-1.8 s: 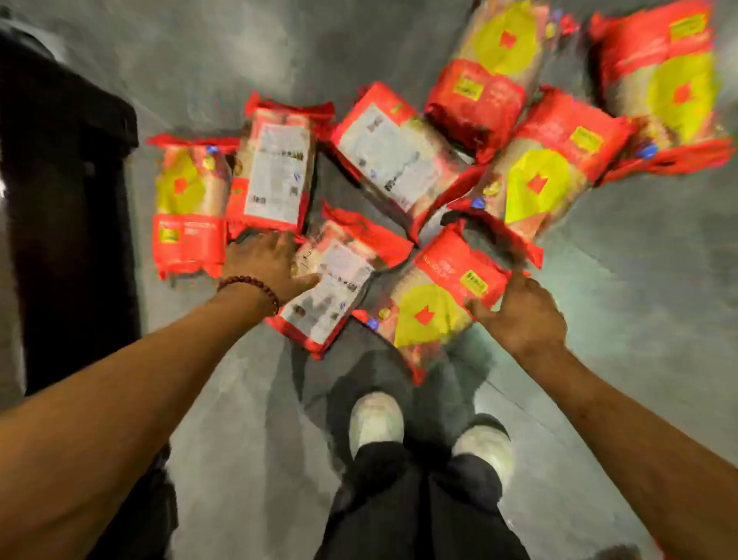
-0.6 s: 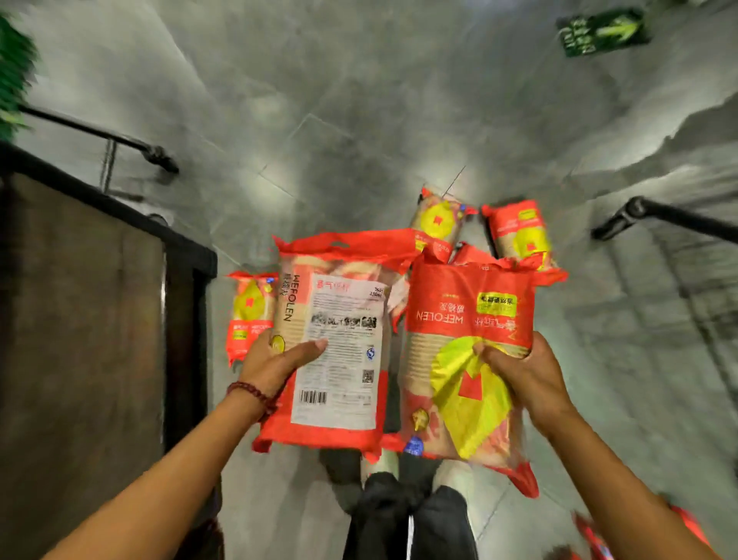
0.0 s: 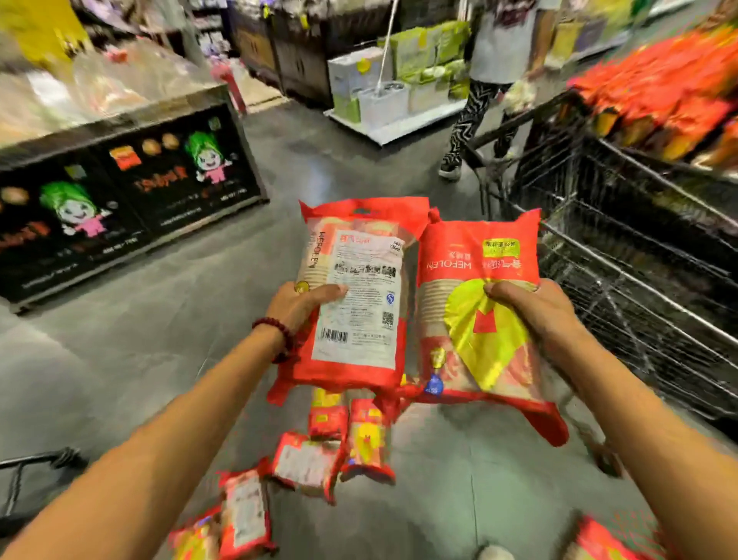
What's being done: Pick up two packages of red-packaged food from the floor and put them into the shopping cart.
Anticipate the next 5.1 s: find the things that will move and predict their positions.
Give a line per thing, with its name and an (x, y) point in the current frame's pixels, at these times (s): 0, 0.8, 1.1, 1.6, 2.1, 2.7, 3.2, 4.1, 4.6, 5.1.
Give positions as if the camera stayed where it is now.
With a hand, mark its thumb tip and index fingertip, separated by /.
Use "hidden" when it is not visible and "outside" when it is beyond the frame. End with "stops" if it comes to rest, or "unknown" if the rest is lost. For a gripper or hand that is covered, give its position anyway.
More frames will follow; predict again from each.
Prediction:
red package of paper cups: (353, 298) (680, 138) (638, 179) (573, 270) (560, 295) stops
red package of paper cups: (479, 314) outside (723, 220) (632, 299) (610, 321) (607, 325) stops
left hand: (352, 294)/(343, 289) (678, 129)/(648, 146) (644, 171)/(618, 186) (575, 265)/(561, 269) (568, 289)/(539, 293) (556, 287)/(536, 284) (612, 246)/(613, 224) (515, 177)/(492, 131) (257, 356)/(222, 327) (165, 485)/(134, 470)
right hand: (486, 290)/(491, 288) outside (729, 210)/(735, 212) (634, 287)/(638, 299) (612, 311)/(628, 322) (613, 314)/(623, 332) (653, 264)/(672, 267) (563, 174)/(572, 146) (324, 329)/(329, 305) (219, 441)/(230, 418)

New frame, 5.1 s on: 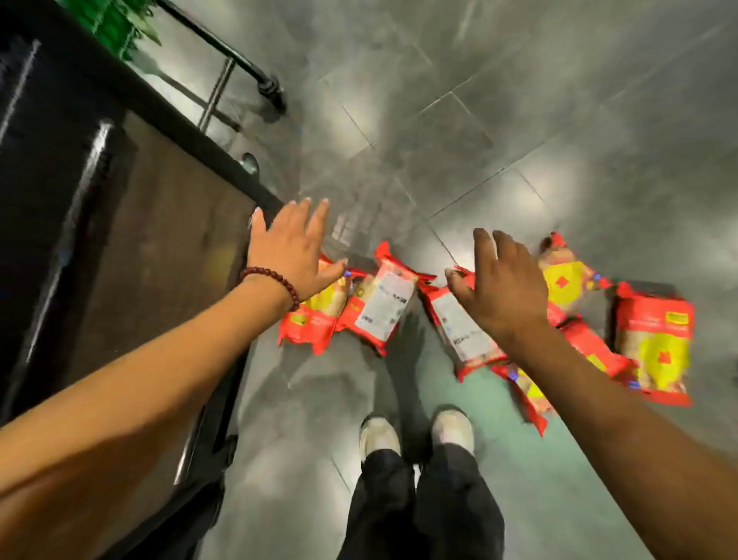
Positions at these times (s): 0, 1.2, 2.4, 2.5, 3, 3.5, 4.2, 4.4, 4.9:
red package of paper cups: (315, 309) (306, 338) hidden hidden hidden hidden outside outside outside
red package of paper cups: (382, 303) (413, 338) hidden hidden hidden hidden outside outside outside
left hand: (344, 263)/(321, 203) (307, 332)/(294, 340) unknown
right hand: (444, 273)/(475, 246) (425, 344)/(435, 319) unknown

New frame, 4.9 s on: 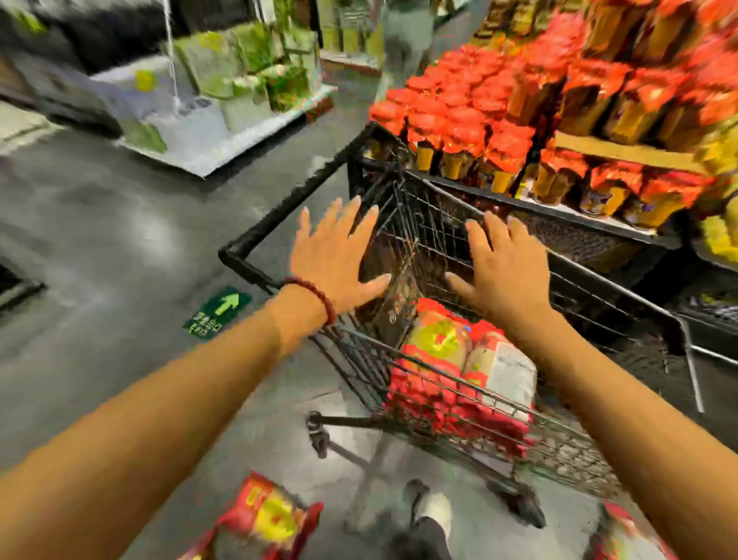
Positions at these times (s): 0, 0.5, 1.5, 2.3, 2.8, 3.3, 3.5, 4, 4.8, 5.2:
red package of paper cups: hidden outside outside outside outside outside outside (479, 294) (428, 336) (425, 332)
red package of paper cups: outside outside outside outside outside outside (327, 531) (622, 327) (497, 363) (490, 360)
left hand: (390, 271)/(373, 200) outside outside outside outside outside (78, 541)/(115, 474) (479, 262)/(470, 254) (433, 330)/(416, 332) (429, 327)/(415, 325)
right hand: (446, 274)/(474, 220) (116, 543)/(163, 439) outside outside outside outside/(153, 554) (333, 546)/(402, 431) (629, 311)/(638, 298) (499, 360)/(519, 352) (492, 359)/(512, 352)

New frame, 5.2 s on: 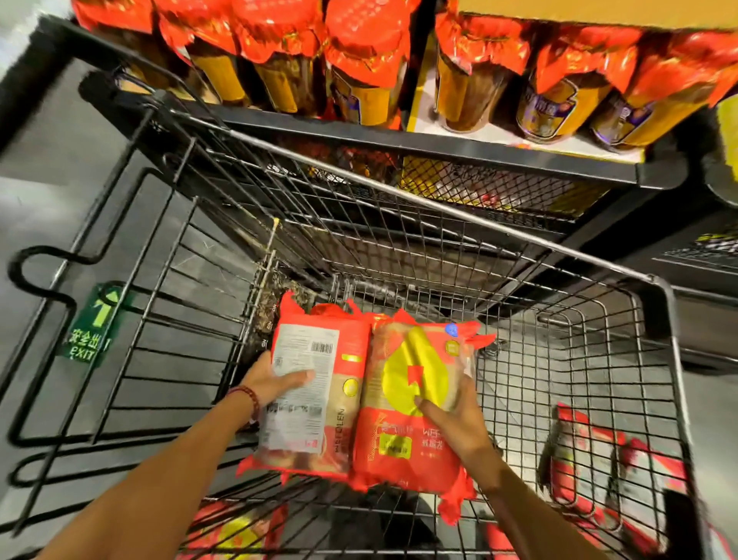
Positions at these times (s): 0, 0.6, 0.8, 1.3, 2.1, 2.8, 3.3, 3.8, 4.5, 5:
red package of paper cups: (234, 533) (234, 533) (234, 533) (234, 533) (234, 533) (234, 533) (240, 538) outside hidden outside
left hand: (319, 382)/(308, 364) (321, 366)/(296, 340) (335, 335)/(311, 260) (281, 433)/(63, 163) unknown
right hand: (415, 404)/(443, 378) (414, 402)/(461, 393) (430, 361)/(472, 315) (500, 424)/(606, 246) outside outside/(200, 530) (238, 550)/(258, 512) outside unknown

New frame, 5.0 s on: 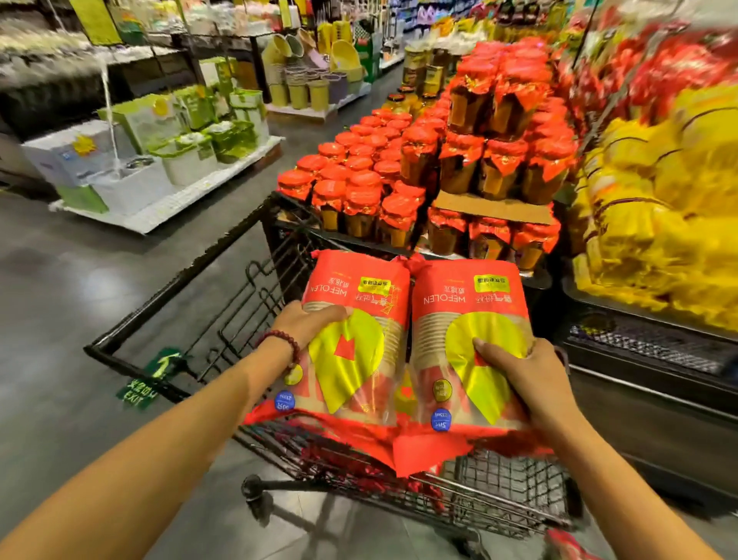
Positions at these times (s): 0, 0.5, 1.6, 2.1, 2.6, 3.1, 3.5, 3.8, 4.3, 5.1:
red package of paper cups: (348, 341) (337, 354) (323, 376) stops
red package of paper cups: (470, 346) (416, 370) (390, 388) stops
left hand: (353, 311)/(341, 311) (344, 338)/(336, 338) (393, 284)/(391, 242) (558, 253)/(580, 167) outside outside outside outside outside outside/(510, 513)
right hand: (470, 339)/(491, 345) (416, 367)/(442, 376) (434, 313)/(466, 291) (601, 281)/(675, 233) unknown

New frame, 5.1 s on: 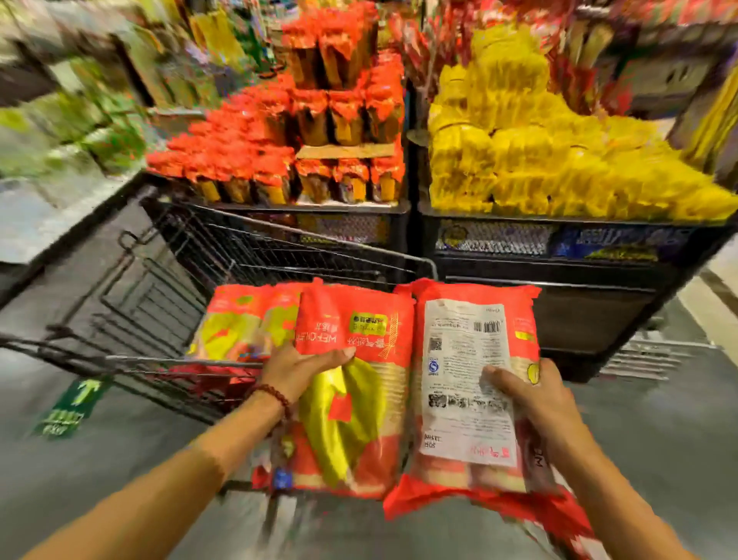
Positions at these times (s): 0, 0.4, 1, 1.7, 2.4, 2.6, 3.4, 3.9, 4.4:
red package of paper cups: (346, 390) (221, 312) (234, 338) (228, 343) (223, 340) (223, 340) hidden hidden hidden
red package of paper cups: (475, 393) (330, 311) (311, 333) (301, 341) (295, 332) (295, 332) hidden hidden hidden
left hand: (350, 358)/(339, 342) (214, 267)/(209, 280) (222, 289)/(221, 305) (222, 287)/(203, 273) (374, 158)/(384, 81) (493, 230)/(525, 134) outside outside outside
right hand: (473, 368)/(490, 358) (311, 280)/(337, 279) (293, 302)/(313, 302) (275, 290)/(309, 288) (425, 182)/(467, 128) (591, 283)/(684, 217) unknown

